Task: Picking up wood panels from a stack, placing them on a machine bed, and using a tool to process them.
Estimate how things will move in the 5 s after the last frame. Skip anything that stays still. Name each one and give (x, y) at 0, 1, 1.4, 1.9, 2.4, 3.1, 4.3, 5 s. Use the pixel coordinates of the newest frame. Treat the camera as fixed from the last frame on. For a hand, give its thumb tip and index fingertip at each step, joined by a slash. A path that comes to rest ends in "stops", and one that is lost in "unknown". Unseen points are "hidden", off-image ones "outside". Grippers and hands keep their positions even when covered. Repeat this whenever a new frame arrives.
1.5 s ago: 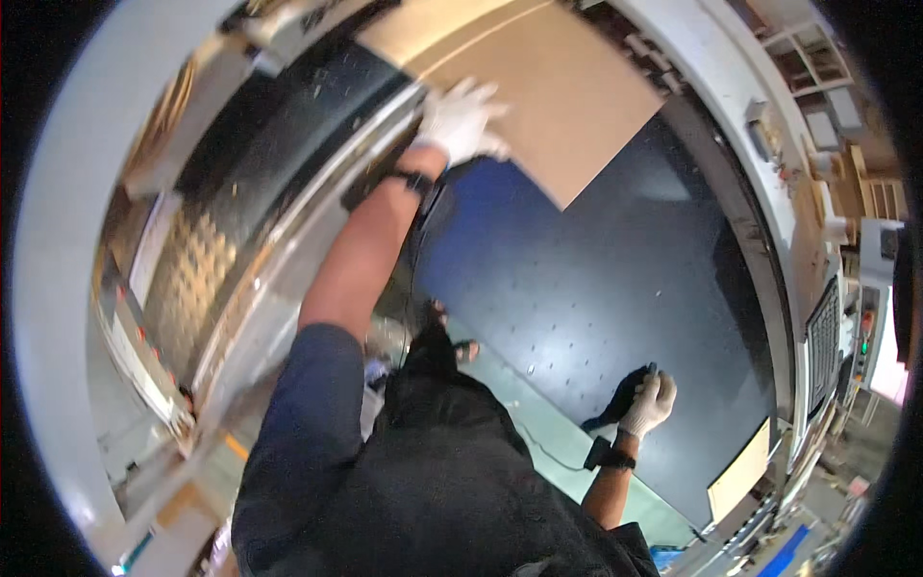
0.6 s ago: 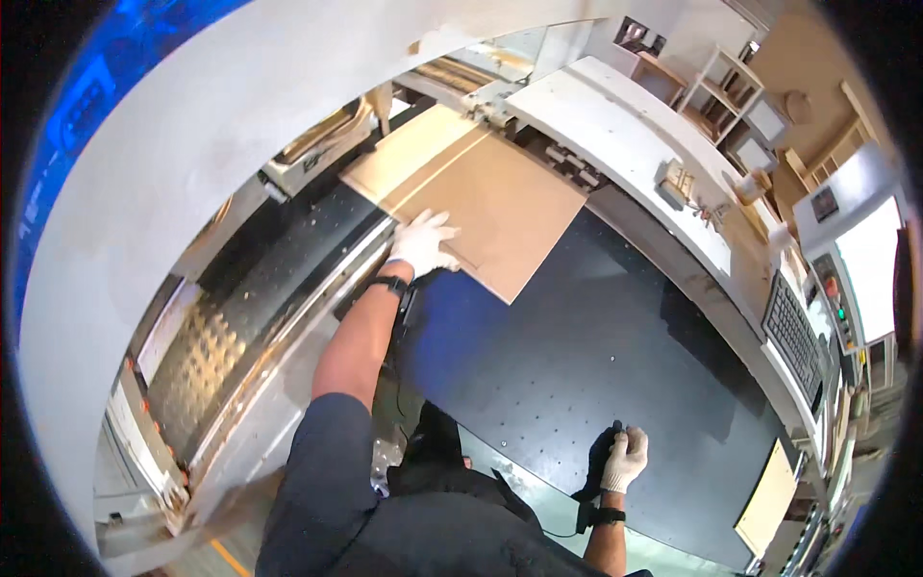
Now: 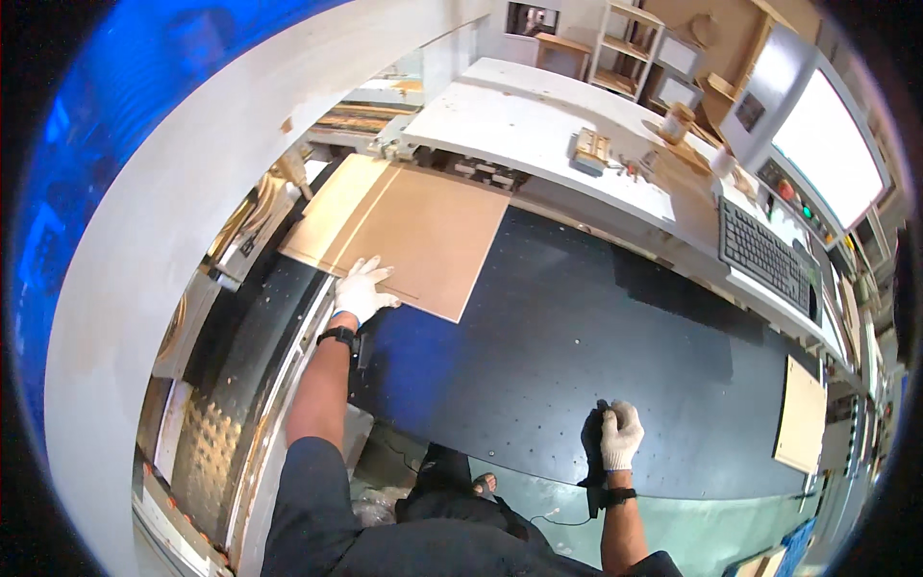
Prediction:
large grooved wood panel: (399, 234) hidden hidden hidden hidden (473, 237) stops
blue air blow gun: hidden (806, 498) (806, 498) (806, 498) (806, 498) (850, 445) (825, 376) (811, 417)
left hand: (394, 307)/(389, 269) (650, 466)/(658, 456) (735, 510)/(745, 502) (765, 469)/(781, 450) (784, 461)/(795, 440) (755, 467)/(761, 450) (756, 478)/(755, 471) (760, 478)/(758, 470)
right hand: (610, 413)/(613, 406) (653, 510)/(651, 502) (705, 553)/(704, 547) (753, 542)/(751, 539) (789, 510)/(794, 507) (839, 448)/(838, 444) (820, 383)/(819, 379) (809, 424)/(808, 418)

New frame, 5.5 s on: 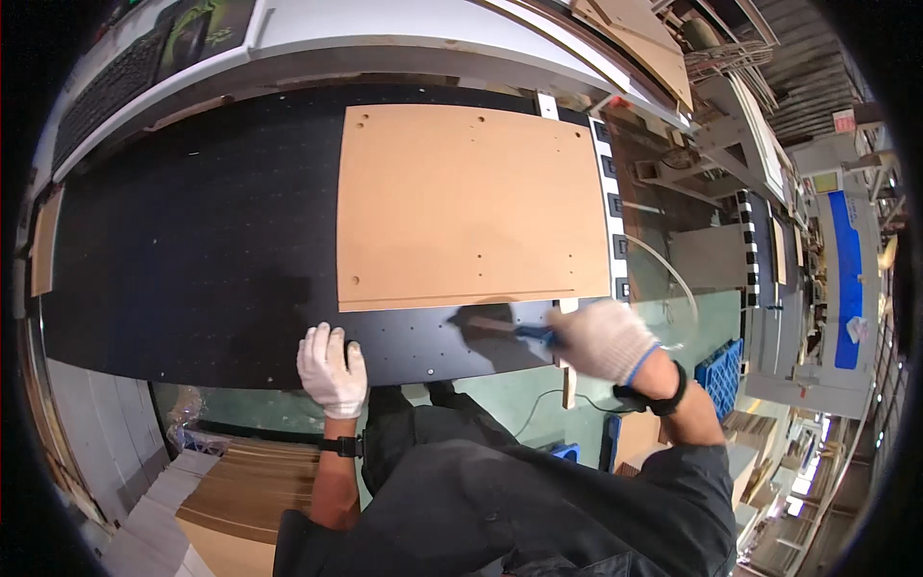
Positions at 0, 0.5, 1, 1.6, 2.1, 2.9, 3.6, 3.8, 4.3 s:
blue air blow gun: (534, 333) (550, 275) (614, 161) (518, 395) (560, 370) hidden hidden hidden hidden
left hand: (353, 344)/(339, 331) (352, 347)/(339, 333) (354, 345)/(340, 331) (369, 366)/(358, 338) (378, 357)/(374, 343) (627, 426)/(622, 414) (712, 384)/(708, 378) (726, 378)/(721, 371) (742, 363)/(737, 359)
right hand: (560, 341)/(573, 328) (556, 293)/(568, 284) (623, 178)/(628, 177) (521, 414)/(522, 392) (563, 405)/(581, 382) (622, 446)/(619, 440) (683, 427)/(679, 427) (703, 423)/(698, 424) (739, 390)/(734, 389)

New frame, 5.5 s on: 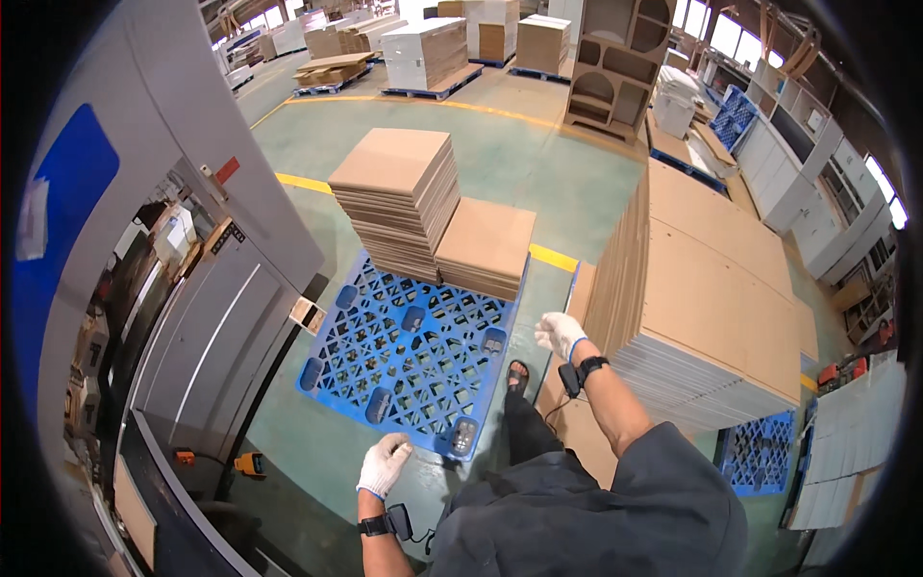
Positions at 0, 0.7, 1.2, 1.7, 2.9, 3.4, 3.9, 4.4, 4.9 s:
square grooved wood panel: (487, 237) (487, 237) (487, 241) (488, 302) (214, 503) (167, 452) (153, 391) (142, 403) (131, 447)
square wood panel with drilled holes: (134, 512) (134, 512) (134, 512) (134, 512) (134, 512) (134, 512) (139, 514) (147, 523) (174, 574)
left hand: (409, 447)/(406, 440) (466, 294)/(468, 302) (476, 283)/(478, 289) (478, 381)/(480, 386) (222, 498)/(230, 485) (181, 495)/(185, 492) (149, 478)/(143, 486) (136, 464)/(131, 467) (173, 519)/(168, 525)
right hand: (542, 316)/(539, 316) (530, 240)/(540, 236) (530, 236)/(543, 233) (533, 308)/(533, 306) (226, 432)/(221, 401) (198, 390)/(203, 395) (170, 359)/(177, 357) (143, 368)/(152, 366) (137, 413)/(139, 414)

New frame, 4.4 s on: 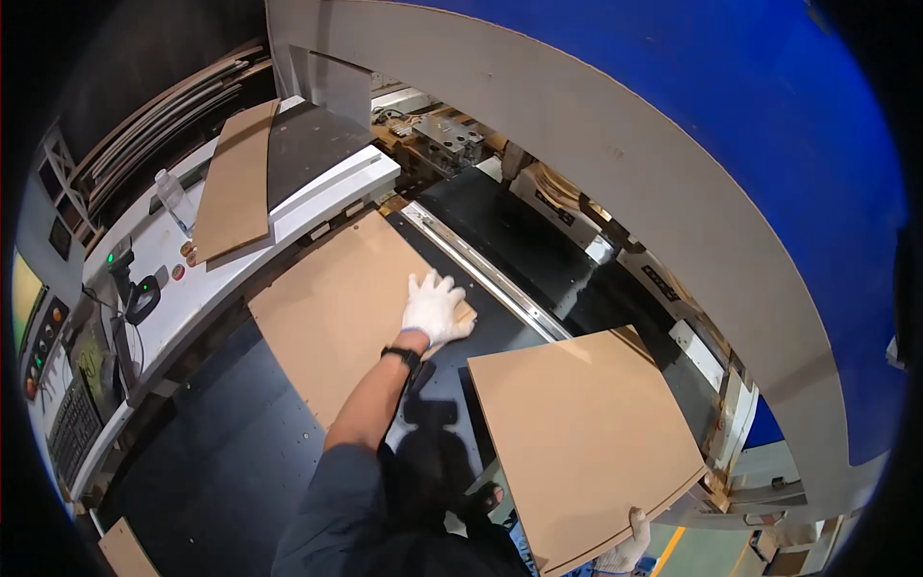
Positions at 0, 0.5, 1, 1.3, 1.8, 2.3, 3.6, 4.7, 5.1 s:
square grooved wood panel: (584, 440) (504, 344) (472, 309) (470, 284) (453, 236) (454, 239) (448, 237) (416, 274) (416, 274)
square wood panel with drilled holes: (353, 314) (260, 412) (253, 466) (255, 483) (257, 478) (260, 490) (257, 490) (249, 500) (249, 539)
left hand: (468, 326)/(460, 294) (372, 432)/(357, 399) (365, 495)/(339, 459) (353, 527)/(311, 508) (341, 528)/(308, 511) (335, 531)/(305, 514) (339, 523)/(310, 507) (314, 558)/(288, 561) outside
right hand: (639, 508)/(633, 494) (563, 389)/(558, 375) (493, 392)/(496, 365) (462, 354)/(457, 330) (440, 292)/(438, 274) (449, 282)/(449, 273) (436, 316)/(430, 291) (382, 353)/(370, 331) (289, 454)/(272, 413)

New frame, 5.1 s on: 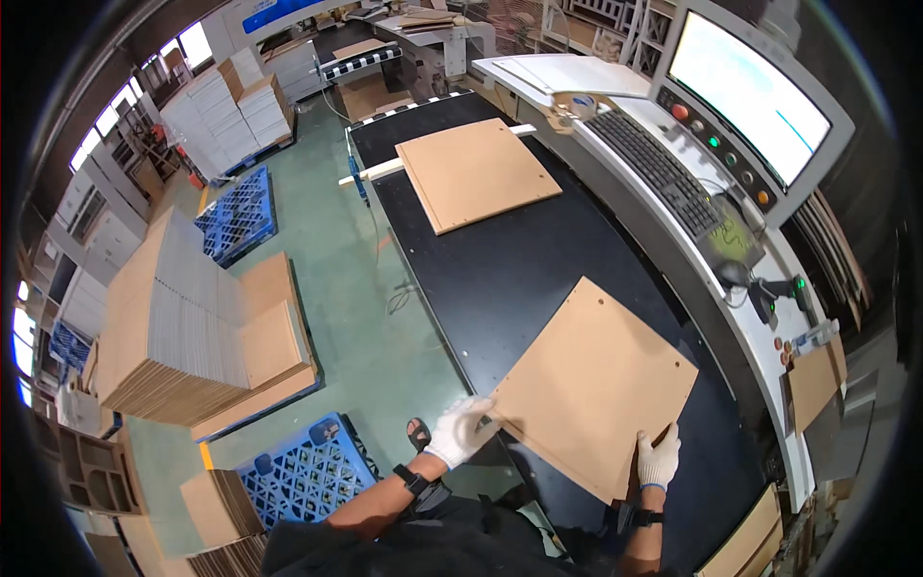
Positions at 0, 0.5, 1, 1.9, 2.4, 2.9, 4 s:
square wood panel with drilled holes: (594, 387) (506, 368) (498, 267) (469, 173) stops
blue air blow gun: (356, 176) (356, 176) (356, 176) (356, 176) (356, 176) (350, 176) (562, 188)
left hand: (495, 425)/(491, 399) (433, 357)/(445, 350) (445, 273)/(453, 270) (428, 186)/(424, 198) (381, 185)/(380, 188) (346, 148)/(352, 160) (305, 305)/(304, 304)
right hand: (643, 436)/(676, 425) (589, 440)/(581, 433) (560, 328)/(560, 328) (511, 216)/(519, 240) (501, 226)/(504, 245) (342, 174)/(355, 165) (553, 196)/(563, 210)

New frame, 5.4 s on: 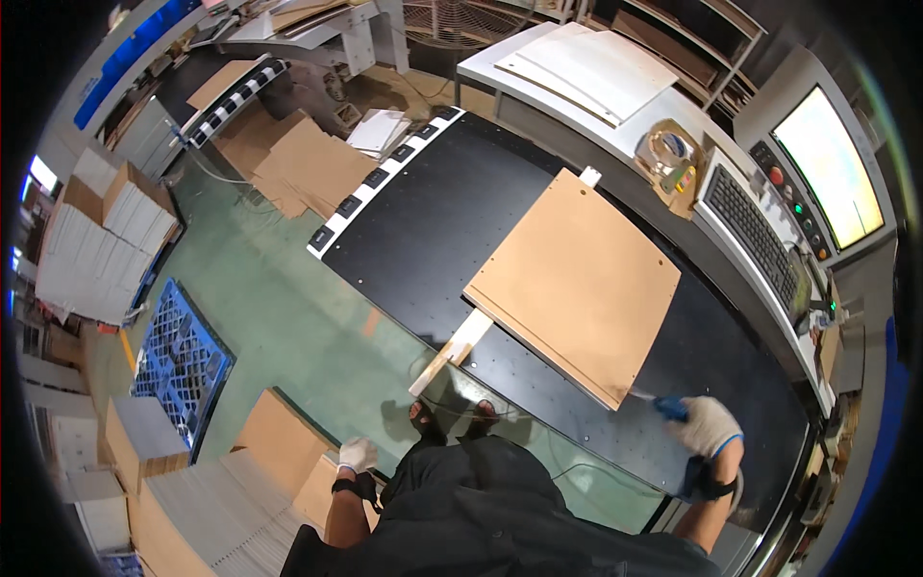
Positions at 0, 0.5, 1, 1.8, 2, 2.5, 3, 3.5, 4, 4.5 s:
blue air blow gun: (669, 408) (540, 254) (473, 345) hidden hidden hidden hidden hidden hidden hidden
left hand: (366, 437)/(371, 442) (366, 500)/(366, 506) (312, 467)/(313, 469) (249, 390)/(250, 398) (220, 385)/(225, 389) (230, 372)/(232, 377) (151, 270)/(154, 271) (128, 241)/(130, 241) (115, 236)/(113, 244) (120, 231)/(119, 238)
right hand: (673, 423)/(677, 415) (535, 264)/(526, 247) (461, 354)/(474, 332) (355, 330)/(362, 331) (298, 269)/(307, 271) (192, 239)/(197, 242) (176, 214)/(181, 216) (167, 183)/(168, 186) (145, 179)/(147, 181) (143, 181)/(145, 184)

